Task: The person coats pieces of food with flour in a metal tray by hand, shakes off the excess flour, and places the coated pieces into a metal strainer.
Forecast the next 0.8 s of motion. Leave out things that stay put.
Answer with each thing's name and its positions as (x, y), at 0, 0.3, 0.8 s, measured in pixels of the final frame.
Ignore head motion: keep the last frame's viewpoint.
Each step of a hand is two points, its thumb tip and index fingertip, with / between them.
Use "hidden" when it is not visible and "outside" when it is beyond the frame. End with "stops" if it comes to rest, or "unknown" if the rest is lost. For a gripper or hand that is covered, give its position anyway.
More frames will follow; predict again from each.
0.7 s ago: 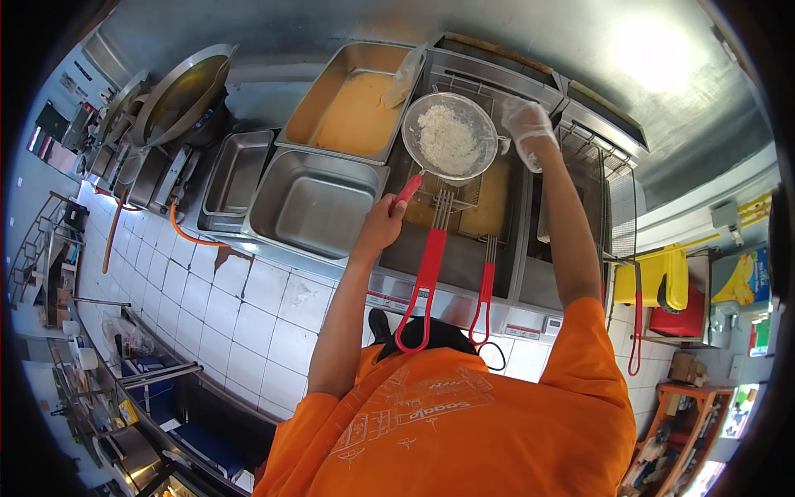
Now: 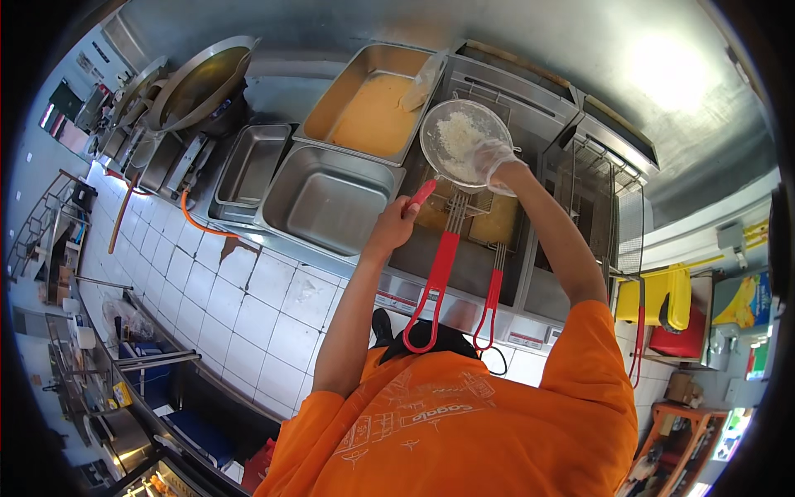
red-handled metal strainer with floured food: (465, 143) (461, 142) (494, 123)
left hand: (418, 204)/(414, 206) (414, 203)/(419, 211) (425, 206)/(432, 213)
right hand: (483, 165)/(480, 159) (490, 163)/(483, 159) (535, 156)/(522, 143)

